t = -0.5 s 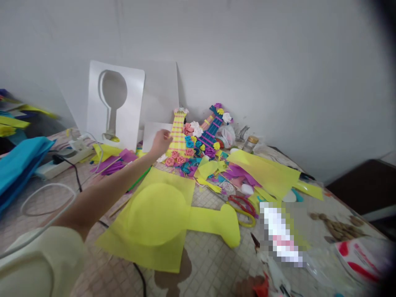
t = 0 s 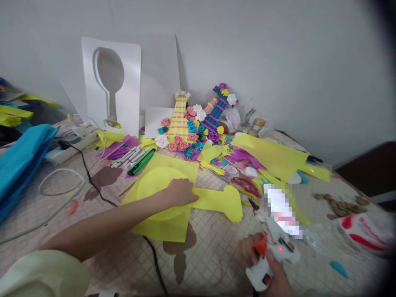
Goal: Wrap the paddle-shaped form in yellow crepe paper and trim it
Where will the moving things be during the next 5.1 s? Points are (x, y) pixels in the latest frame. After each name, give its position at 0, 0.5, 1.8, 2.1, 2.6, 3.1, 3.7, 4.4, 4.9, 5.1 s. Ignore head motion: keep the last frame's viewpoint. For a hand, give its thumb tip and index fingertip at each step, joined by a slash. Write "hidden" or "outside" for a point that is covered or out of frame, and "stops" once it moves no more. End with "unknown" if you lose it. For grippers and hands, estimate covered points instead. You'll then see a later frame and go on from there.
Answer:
white hot glue gun: (272, 247) (237, 174) (225, 186) (229, 181) (228, 181) (228, 181) (229, 182) (233, 181) (226, 194) (223, 199)
left hand: (199, 196)/(189, 195) (185, 193)/(184, 197) (184, 191)/(184, 197) (185, 195)/(190, 194) (188, 203)/(183, 204) (188, 200)/(184, 202) (186, 202)/(186, 202) (187, 212)/(184, 210) (183, 208)/(182, 210) (182, 209)/(182, 209)
right hand: (266, 246)/(255, 254) (229, 179)/(222, 180) (217, 192)/(216, 197) (222, 186)/(220, 190) (222, 185)/(219, 190) (221, 185)/(220, 190) (221, 185)/(219, 192) (226, 186)/(223, 189) unknown

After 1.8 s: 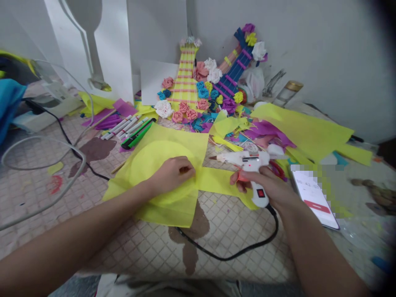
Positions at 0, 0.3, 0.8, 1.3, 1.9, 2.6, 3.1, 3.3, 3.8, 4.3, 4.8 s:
white hot glue gun: (251, 166) (259, 159) (258, 159) (258, 159) (260, 160) (267, 160) (253, 177) (248, 183) (241, 182) (238, 183) (237, 182)
left hand: (193, 170)/(193, 177) (194, 175)/(200, 173) (198, 185)/(192, 186) (198, 181)/(193, 184) (196, 184)/(195, 183) (197, 195)/(193, 193) (191, 191)/(191, 192) stops
right hand: (240, 173)/(236, 179) (248, 165)/(242, 170) (247, 164)/(243, 171) (247, 165)/(243, 171) (248, 165)/(243, 173) (255, 166)/(249, 170) unknown

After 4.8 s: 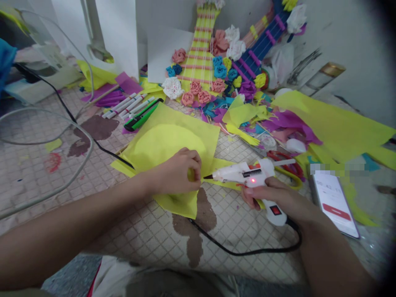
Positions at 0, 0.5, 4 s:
white hot glue gun: (255, 178) (256, 177) (295, 162)
thin wooden stick: (122, 152) (122, 152) (118, 135)
left hand: (199, 182)/(197, 184) (199, 182)/(198, 184) (126, 137)/(131, 143)
right hand: (243, 189)/(254, 205) (244, 188)/(254, 204) (277, 164)/(273, 184)

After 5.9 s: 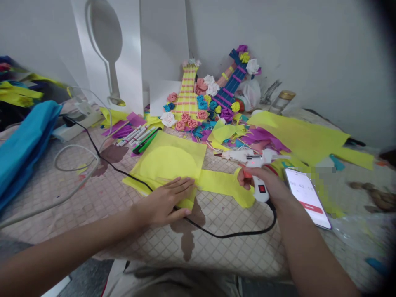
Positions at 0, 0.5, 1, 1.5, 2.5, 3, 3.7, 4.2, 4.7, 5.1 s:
white hot glue gun: (255, 163) (255, 163) (255, 162) (256, 162) (253, 162) (251, 163) (245, 167) (240, 168) (242, 166) (236, 167)
thin wooden stick: (177, 182) (178, 181) (178, 180) (178, 166) (177, 177) (182, 180) stops
left hand: (191, 212)/(198, 187) (193, 215)/(198, 187) (194, 210)/(199, 185) (200, 180)/(201, 160) (189, 179)/(198, 177) (209, 165)/(196, 165) (204, 163)/(196, 164) (202, 163)/(196, 163) (206, 163)/(197, 162) (198, 159)/(194, 163)
right hand: (244, 169)/(243, 182) (243, 169)/(244, 182) (243, 168)/(244, 180) (245, 168)/(243, 178) (241, 169)/(242, 182) (241, 170)/(242, 181) (236, 175)/(238, 188) (233, 177)/(234, 188) (234, 175)/(236, 187) (230, 178)/(234, 185)

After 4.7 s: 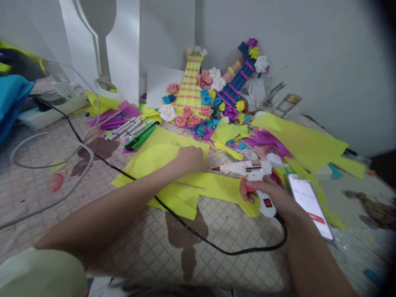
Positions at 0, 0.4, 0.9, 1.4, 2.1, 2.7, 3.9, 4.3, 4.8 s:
white hot glue gun: (254, 173) (248, 174) (240, 174) (239, 173) (240, 172) (254, 168) (260, 168) (267, 168) (270, 169)
thin wooden stick: (183, 184) (183, 184) (183, 184) (183, 184) (183, 184) (183, 184) (183, 184) (182, 185) (184, 169)
left hand: (209, 166)/(199, 164) (202, 160)/(197, 165) (200, 160)/(195, 163) (201, 160)/(196, 163) (201, 161)/(197, 165) (203, 158)/(198, 165) (196, 164)/(198, 167) (189, 190)/(193, 193) (194, 175)/(199, 177)
right hand: (244, 183)/(245, 196) (240, 186)/(244, 195) (232, 183)/(235, 195) (231, 182)/(235, 196) (232, 181)/(237, 195) (244, 174)/(244, 186) (249, 173)/(248, 185) (254, 174)/(252, 186) (257, 173)/(254, 187)

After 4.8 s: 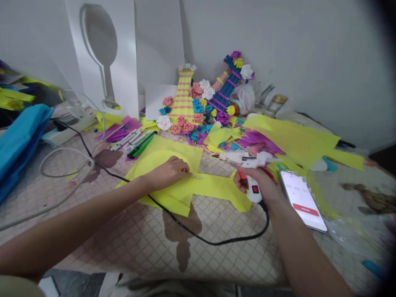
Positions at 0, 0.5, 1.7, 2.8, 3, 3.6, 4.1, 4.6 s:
white hot glue gun: (250, 164) (250, 163) (250, 164) (248, 164) (248, 165) (247, 166) (240, 170) (231, 177)
thin wooden stick: (179, 172) (176, 168) (179, 181) (178, 202) (187, 211) (205, 225) stops
left hand: (186, 176)/(192, 178) (197, 183)/(198, 170) (188, 204)/(196, 186) (186, 206)/(196, 203) (191, 217)/(201, 214) (199, 184)/(191, 184) (192, 181)/(191, 184) (191, 182)/(190, 185)
right hand: (239, 169)/(238, 182) (239, 169)/(240, 182) (239, 169)/(239, 183) (238, 170)/(238, 182) (237, 170)/(238, 182) (237, 171)/(238, 183) (232, 178)/(234, 190) (224, 184)/(228, 197)

